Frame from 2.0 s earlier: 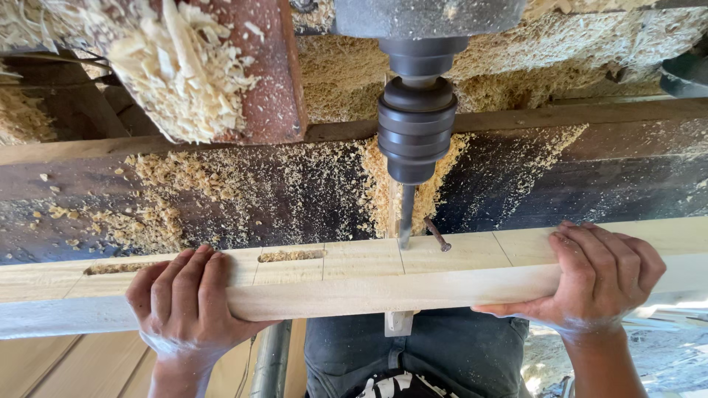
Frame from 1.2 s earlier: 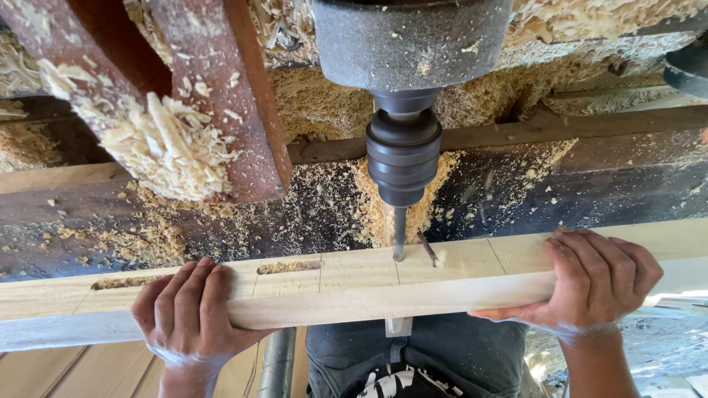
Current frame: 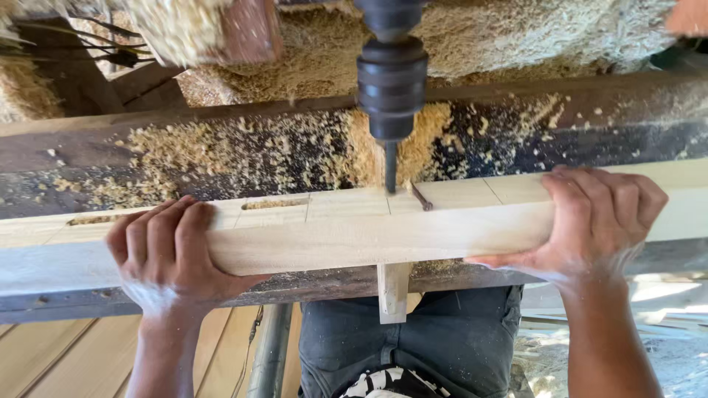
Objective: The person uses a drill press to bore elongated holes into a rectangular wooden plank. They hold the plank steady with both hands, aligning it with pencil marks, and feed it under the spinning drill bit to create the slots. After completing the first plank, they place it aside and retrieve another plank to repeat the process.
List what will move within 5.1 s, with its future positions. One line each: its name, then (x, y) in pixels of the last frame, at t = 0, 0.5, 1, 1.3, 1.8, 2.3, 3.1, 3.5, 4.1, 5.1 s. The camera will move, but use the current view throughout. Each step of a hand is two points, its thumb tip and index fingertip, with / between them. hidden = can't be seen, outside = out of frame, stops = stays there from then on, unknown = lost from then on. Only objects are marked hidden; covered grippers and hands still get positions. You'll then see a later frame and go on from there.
pale rectangular wooden plank: (337, 230) (313, 257) (270, 251) (269, 248) (267, 248) (267, 246) (265, 241) (261, 230) (280, 259) (339, 248)
left hand: (274, 263)/(202, 216) (251, 278)/(187, 240) (203, 270)/(133, 244) (203, 266)/(134, 234) (207, 266)/(131, 241) (212, 265)/(134, 237) (209, 261)/(128, 231) (203, 255)/(121, 221) (218, 285)/(150, 251) (282, 266)/(211, 231)
right hand: (481, 255)/(550, 187) (461, 287)/(526, 226) (426, 282)/(498, 222) (427, 277)/(501, 218) (420, 273)/(499, 213) (422, 273)/(499, 212) (426, 266)/(497, 207) (432, 254)/(505, 186) (436, 290)/(502, 229) (483, 276)/(558, 219)

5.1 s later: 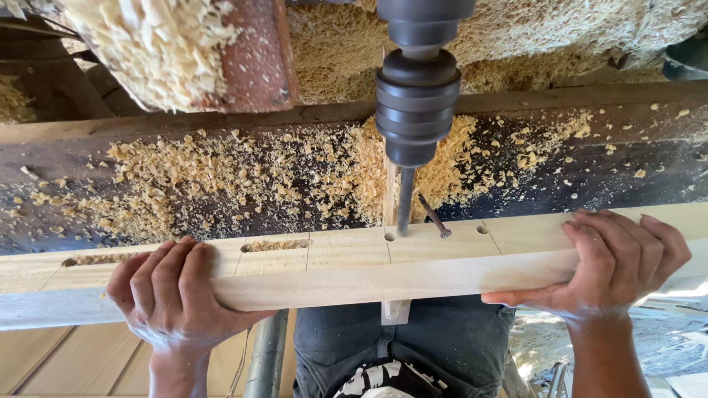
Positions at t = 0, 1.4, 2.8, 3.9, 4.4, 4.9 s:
pale rectangular wooden plank: (343, 270) (344, 259) (337, 267) (332, 262) (331, 252) (331, 248)
left hand: (283, 289)/(205, 253) (284, 283)/(199, 246) (277, 297)/(197, 253) (273, 285)/(192, 249) (272, 279)/(187, 241) (265, 279)/(179, 243)
right hand: (492, 297)/(571, 241) (485, 286)/(579, 222) (473, 300)/(549, 238) (476, 291)/(562, 232) (476, 280)/(565, 217) (489, 274)/(571, 212)

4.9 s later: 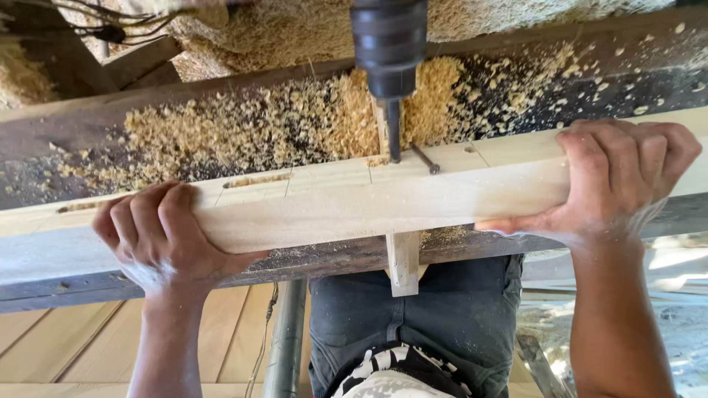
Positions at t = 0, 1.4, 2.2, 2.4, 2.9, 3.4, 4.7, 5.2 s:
pale rectangular wooden plank: (330, 203) (326, 217) (323, 199) (320, 203) (324, 225) (319, 219) (317, 197) (313, 193)
left hand: (269, 238)/(187, 206) (274, 239)/(193, 212) (269, 225)/(186, 197) (263, 236)/(182, 198) (273, 249)/(196, 218) (267, 240)/(190, 213) (260, 224)/(184, 186) (255, 233)/(176, 193)
right hand: (491, 223)/(570, 151) (466, 239)/(548, 175) (475, 217)/(559, 152) (478, 219)/(558, 147) (461, 250)/(535, 188) (460, 246)/(536, 180) (463, 226)/(535, 163) (465, 217)/(541, 150)

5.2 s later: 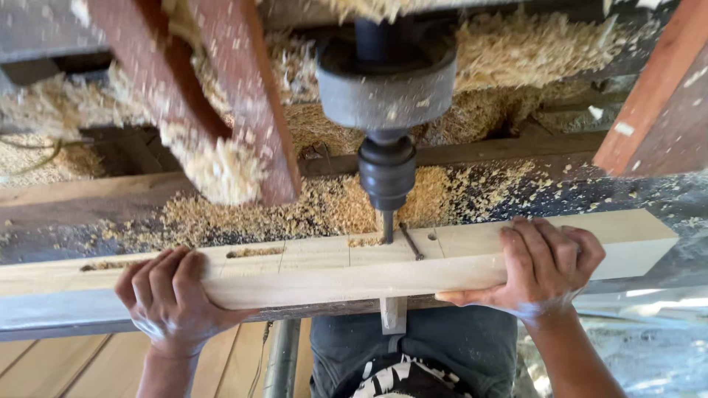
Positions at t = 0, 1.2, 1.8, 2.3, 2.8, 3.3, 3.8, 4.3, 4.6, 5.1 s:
pale rectangular wooden plank: (315, 269) (313, 286) (313, 285) (310, 275) (311, 278) (307, 290) (304, 288) (302, 285) (302, 281) (299, 276)
left hand: (263, 300)/(196, 263) (265, 306)/(200, 274) (266, 307)/(198, 273) (261, 302)/(195, 265) (261, 301)/(195, 269) (261, 311)/(197, 279) (257, 307)/(193, 278) (257, 306)/(191, 278) (256, 304)/(189, 275) (253, 303)/(185, 271)
right hand: (444, 295)/(508, 240) (429, 310)/(492, 262) (430, 311)/(488, 255) (433, 302)/(495, 241) (435, 302)/(494, 243) (421, 312)/(484, 261) (423, 311)/(483, 262) (423, 308)/(486, 255) (424, 309)/(486, 255) (430, 292)/(490, 237)

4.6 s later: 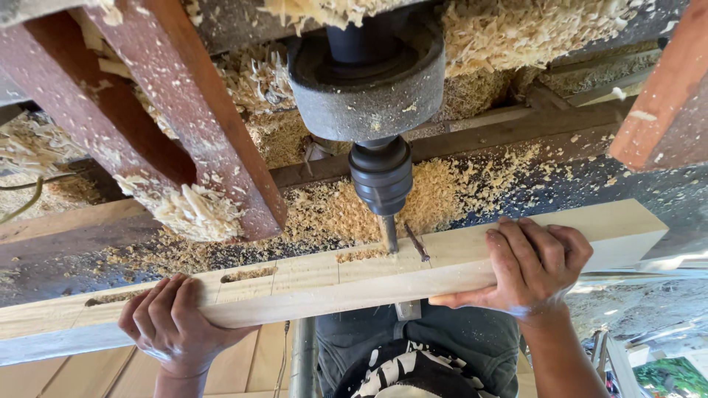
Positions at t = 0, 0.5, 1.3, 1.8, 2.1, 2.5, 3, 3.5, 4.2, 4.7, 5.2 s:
pale rectangular wooden plank: (306, 285) (303, 281) (303, 295) (302, 296) (303, 294) (302, 292) (300, 288) (296, 285) (298, 298) stops
right hand: (433, 302)/(494, 241) (438, 285)/(497, 223) (470, 311)/(506, 247) (509, 299)/(510, 243) (511, 270)/(510, 240) (511, 268)/(513, 240) (514, 260)/(513, 232) (516, 249)/(517, 216) (494, 284)/(500, 246) (497, 280)/(500, 243) (502, 271)/(500, 244)

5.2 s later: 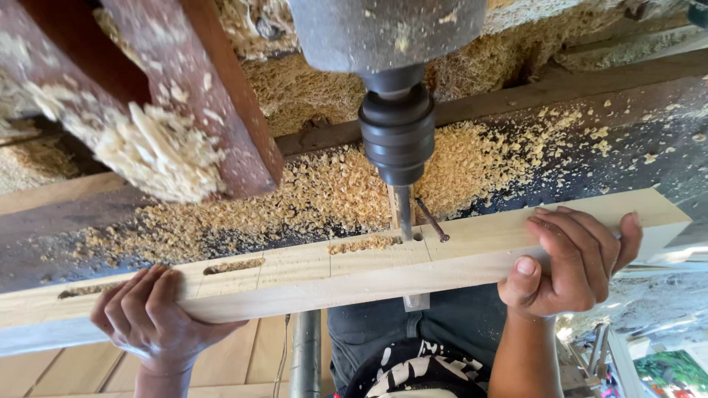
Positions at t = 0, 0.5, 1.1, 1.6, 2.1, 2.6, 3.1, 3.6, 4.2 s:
pale rectangular wooden plank: (295, 280) (295, 277) (294, 273) (288, 268) (291, 279) (289, 281) (283, 273) (279, 272) (299, 280)
left hand: (249, 298)/(174, 278) (247, 293)/(174, 277) (246, 292)/(172, 275) (242, 290)/(165, 272) (246, 302)/(173, 276) (245, 304)/(168, 280) (243, 299)/(160, 276) (235, 295)/(153, 273) (254, 300)/(176, 279)
right hand: (533, 254)/(526, 225) (533, 251)/(530, 223) (538, 246)/(533, 217) (542, 235)/(538, 204) (533, 254)/(529, 213) (519, 270)/(520, 225) (532, 261)/(529, 212) (529, 259)/(532, 208) (530, 267)/(530, 229)

